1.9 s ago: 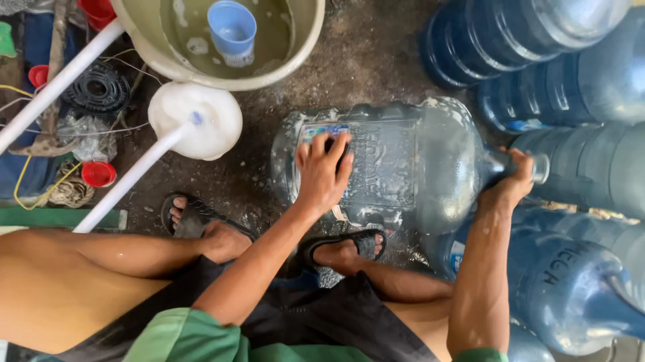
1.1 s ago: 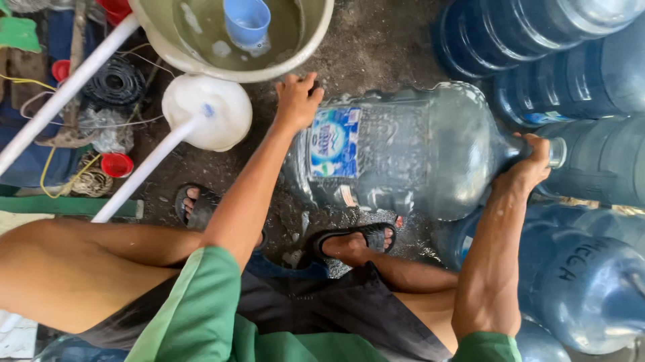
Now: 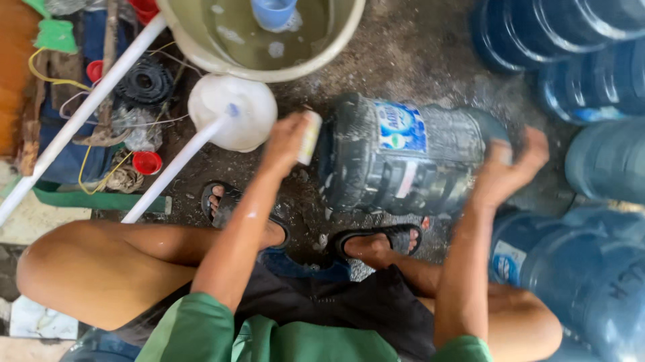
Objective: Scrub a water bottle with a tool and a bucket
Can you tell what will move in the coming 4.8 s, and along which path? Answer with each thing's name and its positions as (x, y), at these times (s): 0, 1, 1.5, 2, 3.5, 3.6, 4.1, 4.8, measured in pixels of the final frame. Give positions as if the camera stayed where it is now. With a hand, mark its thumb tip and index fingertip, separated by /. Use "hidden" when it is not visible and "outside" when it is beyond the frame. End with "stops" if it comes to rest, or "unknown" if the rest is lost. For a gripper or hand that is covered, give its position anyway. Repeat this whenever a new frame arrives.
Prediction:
large soapy clear-blue water jug: (411, 159) (427, 148) (432, 148) (426, 148) (424, 139) (425, 143) (423, 134) (422, 142)
small black and white scrubbing sponge: (308, 138) (373, 100) (355, 124) (355, 141) (367, 142) (340, 108) (365, 135) (344, 98)
left hand: (307, 116)/(310, 125) (377, 121)/(381, 111) (357, 135)/(363, 119) (354, 141)/(360, 128) (369, 152)/(376, 140) (352, 120)/(358, 103) (367, 149)/(376, 136) (348, 114)/(343, 112)
right hand: (495, 146)/(530, 136) (402, 143)/(405, 121) (399, 148)/(403, 123) (398, 147)/(394, 123) (400, 141)/(395, 117) (400, 139)/(397, 114) (395, 126)/(393, 104) (387, 123)/(383, 111)

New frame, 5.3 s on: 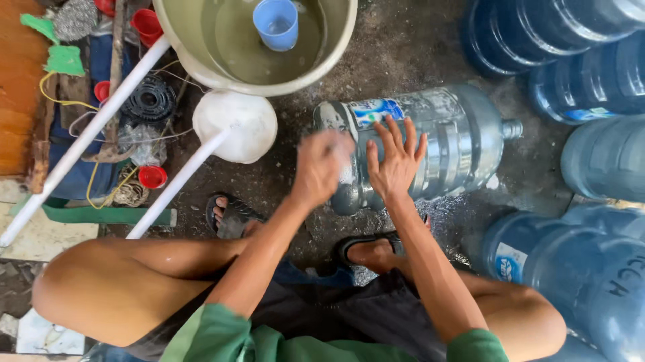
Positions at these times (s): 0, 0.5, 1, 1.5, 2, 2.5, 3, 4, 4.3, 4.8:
large soapy clear-blue water jug: (411, 147) (403, 151) (407, 150) (404, 140) (405, 132) (414, 132) (427, 138) (432, 132) stops
small black and white scrubbing sponge: (340, 147) (314, 131) (322, 147) (333, 115) (334, 117) (323, 173) (353, 182) (386, 70) (370, 65) (370, 58)
left hand: (348, 152)/(348, 133) (318, 133)/(312, 121) (326, 139)/(318, 133) (329, 121)/(326, 104) (341, 134)/(334, 104) (338, 175)/(335, 153) (357, 184)/(366, 174) (386, 87)/(388, 83) (371, 82)/(369, 76) (370, 85)/(378, 62)
right hand: (371, 139)/(376, 122) (374, 140)/(376, 122) (376, 137)/(377, 120) (380, 124)/(380, 108) (380, 113)/(380, 98) (382, 106)/(382, 95) (382, 107)/(392, 88) (403, 111)/(406, 93) (399, 115)/(401, 97) (395, 111)/(400, 94)

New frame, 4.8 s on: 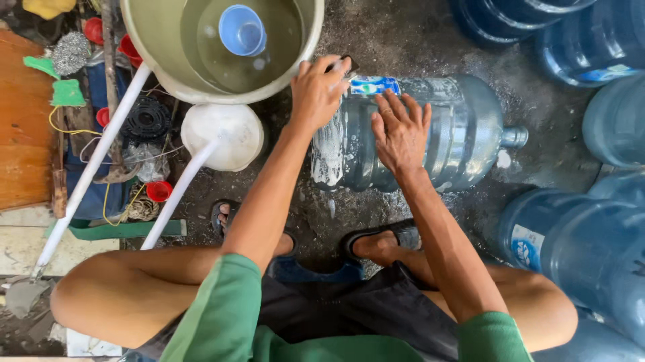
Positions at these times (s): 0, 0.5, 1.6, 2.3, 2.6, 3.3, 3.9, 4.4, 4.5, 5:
large soapy clear-blue water jug: (411, 133) (408, 143) (411, 136) (409, 123) (407, 121) (399, 117) (408, 91) (400, 93) (402, 93) (388, 158)
small black and white scrubbing sponge: (341, 67) (320, 92) (342, 113) (354, 162) (336, 88) (304, 133) (322, 132) (304, 106) (303, 103) (287, 122)
left hand: (345, 94)/(349, 70) (325, 100)/(325, 75) (339, 134)/(346, 119) (350, 163)/(360, 159) (341, 115)/(351, 99) (311, 138)/(298, 122) (340, 135)/(310, 117) (320, 99)/(299, 96) (310, 100)/(295, 95) (290, 118)/(277, 119)
right hand: (374, 117)/(378, 99) (372, 117)/(377, 99) (381, 111)/(382, 95) (377, 97)/(378, 86) (376, 89)/(377, 80) (503, 118)/(474, 118) (529, 69)/(502, 79) (512, 44)/(500, 57) (506, 46)/(500, 58) (496, 129)/(514, 132)

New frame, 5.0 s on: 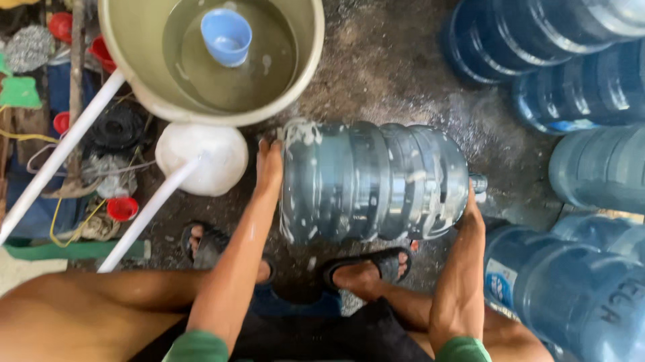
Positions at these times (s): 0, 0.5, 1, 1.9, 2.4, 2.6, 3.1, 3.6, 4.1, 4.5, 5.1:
large soapy clear-blue water jug: (375, 183) (371, 198) (374, 192) (371, 194) (374, 180) (371, 180) (380, 178) (379, 176) (378, 186) (367, 184) (378, 179)
small black and white scrubbing sponge: (274, 141) (308, 123) (311, 116) (303, 127) (274, 170) (269, 181) (309, 171) (320, 109) (320, 117) (317, 110) (310, 208)
left hand: (279, 137)/(263, 136) (305, 137)/(310, 122) (302, 136)/(318, 121) (298, 146)/(310, 127) (278, 187)/(275, 162) (273, 197)/(271, 171) (295, 184)/(317, 173) (308, 135)/(325, 119) (314, 133)/(328, 114) (315, 127)/(324, 116) (293, 213)/(322, 198)
right hand: (478, 160)/(494, 164) (331, 180)/(330, 159) (343, 146)/(340, 127) (345, 134)/(337, 121) (341, 125)/(335, 115) (338, 126)/(332, 116) (337, 114)/(331, 108) (347, 117)/(334, 105) (350, 128)/(340, 112) (347, 126)/(337, 109) (353, 120)/(342, 103)

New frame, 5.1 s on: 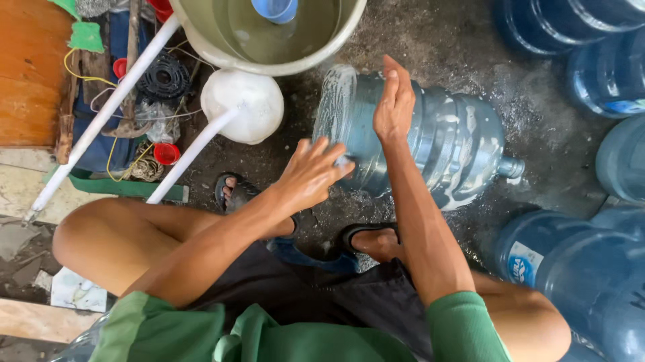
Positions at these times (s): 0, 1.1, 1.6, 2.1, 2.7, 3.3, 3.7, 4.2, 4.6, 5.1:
large soapy clear-blue water jug: (411, 138) (401, 132) (409, 139) (406, 146) (421, 132) (424, 124) (424, 129) (425, 134) (424, 136) (422, 131)
small black and white scrubbing sponge: (341, 162) (297, 139) (311, 107) (317, 82) (328, 157) (324, 92) (354, 95) (366, 84) (369, 106) (383, 84)
left hand: (324, 166)/(354, 153) (300, 151)/(287, 126) (311, 105)/(307, 92) (317, 87)/(306, 83) (337, 160)/(339, 138) (335, 116)/(328, 88) (364, 124)/(371, 91) (388, 95)/(369, 76) (383, 128)/(386, 89) (387, 109)/(403, 73)
right hand: (393, 74)/(384, 58) (427, 70)/(433, 53) (497, 129)/(520, 143) (491, 139)/(537, 139) (400, 105)/(404, 84) (402, 105)/(404, 84) (402, 108)/(406, 86) (398, 121)/(402, 99) (399, 123)/(403, 100) (410, 113)/(415, 87)

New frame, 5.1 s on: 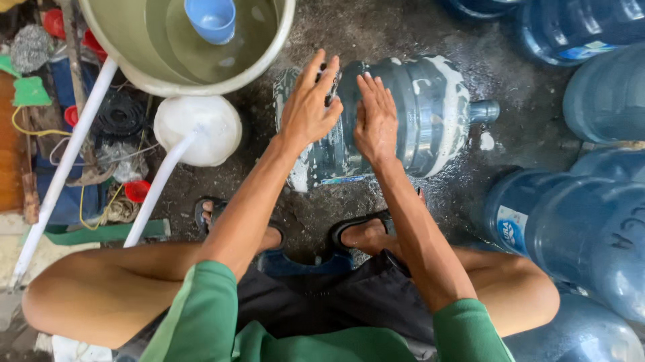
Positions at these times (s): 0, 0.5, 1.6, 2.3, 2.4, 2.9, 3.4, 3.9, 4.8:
large soapy clear-blue water jug: (376, 121) (371, 106) (375, 139) (366, 129) (362, 135) (356, 142) (355, 151) (360, 164) (365, 168)
small black and white scrubbing sponge: (326, 82) (324, 109) (310, 164) (326, 73) (355, 121) (318, 104) (266, 131) (269, 150) (309, 127)
left hand: (336, 106)/(342, 68) (328, 130)/(340, 89) (318, 174)/(320, 142) (335, 97)/(333, 61) (360, 132)/(369, 95) (328, 126)/(320, 86) (278, 132)/(260, 101) (274, 152)/(264, 131) (319, 129)/(307, 93)
right hand: (362, 104)/(360, 79) (463, 98)/(485, 96) (511, 82)/(508, 79) (499, 79)/(505, 81) (493, 72)/(504, 78) (484, 75)/(498, 77) (475, 62)/(489, 59) (458, 62)/(454, 43) (423, 36)/(428, 31)

